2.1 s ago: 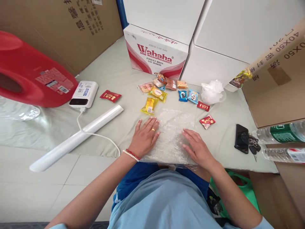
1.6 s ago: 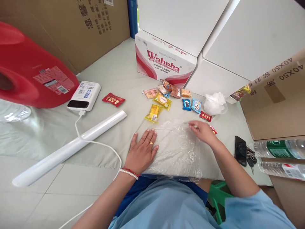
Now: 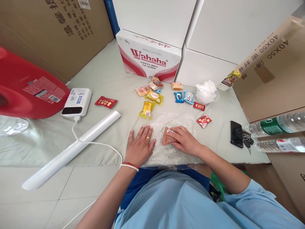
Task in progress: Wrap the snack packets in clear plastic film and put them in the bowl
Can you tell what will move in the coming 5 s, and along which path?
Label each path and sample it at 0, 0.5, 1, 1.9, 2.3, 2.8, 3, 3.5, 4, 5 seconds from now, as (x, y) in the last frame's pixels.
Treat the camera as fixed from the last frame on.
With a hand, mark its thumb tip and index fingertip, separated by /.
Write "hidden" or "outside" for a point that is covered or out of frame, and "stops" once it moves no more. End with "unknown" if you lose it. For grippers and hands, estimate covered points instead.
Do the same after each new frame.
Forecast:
light blue snack packet: (158, 90) (158, 90) (158, 90) (155, 83) (187, 109) (170, 136) (166, 136) (168, 136) (165, 137) (170, 136)
left hand: (154, 140)/(153, 128) (154, 140)/(154, 127) (153, 140)/(153, 128) (154, 140)/(153, 128) (153, 140)/(153, 128) (154, 140)/(154, 127) (154, 140)/(153, 127) (154, 140)/(154, 128) (154, 140)/(154, 128) (149, 167)/(154, 144)
right hand: (172, 142)/(164, 134) (173, 105)/(170, 106) (157, 90)/(160, 89) (155, 83)/(162, 83) (191, 111)/(196, 112) (178, 130)/(179, 128) (168, 140)/(166, 128) (170, 144)/(164, 133) (167, 145)/(161, 133) (182, 172)/(179, 147)

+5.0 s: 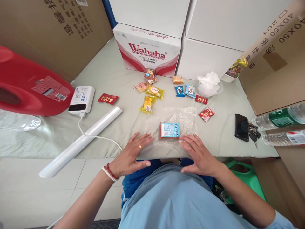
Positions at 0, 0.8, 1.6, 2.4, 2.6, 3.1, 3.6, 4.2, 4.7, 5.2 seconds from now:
clear plastic film sheet: (169, 132) (170, 124) (173, 125) (173, 128) (172, 130) (170, 131) (170, 131) (179, 128) (178, 130) (175, 128)
left hand: (150, 159)/(155, 137) (147, 127)/(145, 131) (171, 132)/(174, 127) (165, 134)/(171, 131) (152, 130)/(157, 126) (145, 133)/(151, 135) (161, 135)/(157, 135) (172, 134)/(176, 136) (171, 130)/(172, 129) (174, 131)/(171, 126)
right hand: (183, 164)/(179, 140) (192, 125)/(191, 122) (176, 115)/(173, 110) (171, 132)/(165, 130) (172, 137)/(164, 132) (172, 136)/(163, 134) (170, 139)/(164, 136) (175, 141)/(170, 141) (184, 129)/(186, 124) (181, 132)/(179, 133)

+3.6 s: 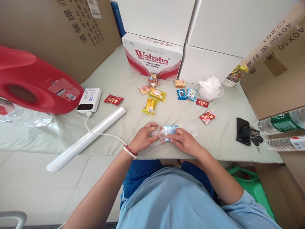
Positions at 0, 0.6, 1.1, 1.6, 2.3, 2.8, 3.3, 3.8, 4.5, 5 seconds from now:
clear plastic film sheet: (171, 132) (180, 130) (179, 132) (176, 129) (172, 131) (201, 113) stops
brown snack packet: (162, 135) hidden hidden hidden (174, 133) (200, 115) stops
light blue snack packet: (171, 131) (174, 128) (175, 131) (175, 129) (168, 124) (206, 111) (205, 113) stops
pink translucent bowl: hidden hidden hidden (111, 63) (111, 63) (111, 63) (116, 64) (130, 85) (173, 76) (185, 44)
bunch of assorted snack packets: hidden hidden hidden (106, 53) (106, 53) (106, 53) (111, 54) (124, 77) (170, 87) (166, 87)
left hand: (162, 136)/(158, 136) (173, 135)/(176, 137) (172, 132)/(173, 130) (175, 132)/(171, 128) (168, 131)/(163, 127) (128, 91)/(130, 91) (115, 69)/(110, 65) (131, 95)/(130, 97) (158, 65)/(156, 73) (154, 67)/(154, 73)
right hand: (171, 140)/(165, 137) (175, 142)/(170, 142) (184, 131)/(187, 126) (181, 133)/(180, 135) (177, 132)/(175, 131) (202, 115)/(204, 112) (202, 115)/(205, 112) (201, 114)/(202, 114) stops

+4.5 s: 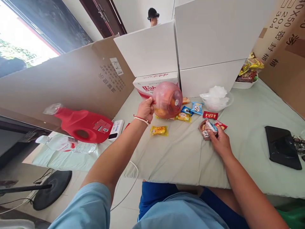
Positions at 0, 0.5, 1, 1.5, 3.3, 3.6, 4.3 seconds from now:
clear plastic film sheet: (208, 129) (208, 129) (222, 125) (193, 156) (252, 91) hidden hidden
brown snack packet: (205, 131) (206, 130) (223, 126) (194, 155) (252, 91) hidden hidden
light blue snack packet: (212, 127) (212, 126) (218, 116) (189, 160) hidden hidden hidden
pink translucent bowl: (167, 100) (166, 77) (198, 165) (196, 164) (247, 89) (244, 92) (231, 101)
left hand: (154, 95)/(154, 101) (148, 99)/(147, 105) (184, 180)/(186, 188) (184, 185)/(189, 183) (165, 162)/(167, 154) (165, 162)/(167, 153) (164, 162)/(166, 157)
right hand: (208, 130)/(210, 128) (209, 129)/(212, 126) (235, 123)/(235, 119) (194, 148)/(194, 146) (259, 94)/(257, 94) unknown

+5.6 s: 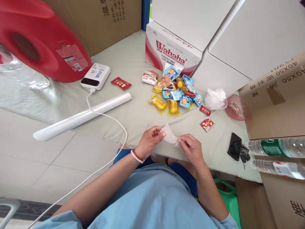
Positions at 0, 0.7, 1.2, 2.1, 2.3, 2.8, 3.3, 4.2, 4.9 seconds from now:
clear plastic film sheet: (169, 135) (180, 139) (178, 136) (188, 140) (183, 137) (178, 146) (171, 146) (173, 133) (175, 140)
left hand: (168, 133)/(164, 133) (175, 140)/(170, 127) (157, 121)/(152, 124) (165, 130)/(157, 122) (159, 137)/(152, 133) (156, 132)/(153, 134) (147, 114)/(145, 108) (161, 144)/(161, 127) (163, 149)/(163, 129)
right hand: (180, 142)/(179, 142) (192, 140)/(190, 142) (202, 140)/(201, 141) (175, 140)/(173, 141) (181, 136)/(182, 139) (191, 141)/(191, 142) (192, 132)/(193, 133) (186, 153)/(181, 145) (173, 112)/(175, 105)

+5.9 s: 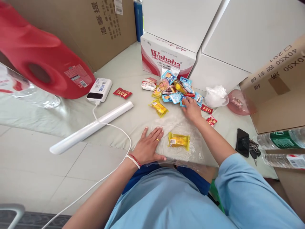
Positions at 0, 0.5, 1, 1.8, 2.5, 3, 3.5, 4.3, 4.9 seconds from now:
clear plastic film sheet: (181, 141) (181, 141) (181, 141) (181, 141) (181, 141) (179, 139) (179, 132) (176, 130) (175, 129)
yellow snack packet: (179, 141) (179, 141) (179, 141) (179, 141) (179, 141) (179, 141) (179, 141) (183, 137) (185, 137)
light blue snack packet: (184, 102) (183, 139) (178, 139) (178, 137) (179, 135) (179, 135) (179, 135) (178, 136) (182, 135)
left hand: (166, 159)/(165, 132) (166, 158)/(165, 132) (166, 158)/(165, 132) (165, 157)/(165, 132) (144, 157)/(162, 144) (152, 154)/(155, 156) (157, 126)/(155, 129) (153, 129)/(151, 124) (183, 146)/(183, 139)
right hand: (184, 107)/(184, 99) (187, 136)/(187, 137) (177, 148)/(174, 132) (179, 144)/(174, 131) (182, 148)/(177, 129) (199, 162)/(193, 161) (197, 133)/(196, 134) (180, 133)/(177, 132) (180, 123)/(178, 118)

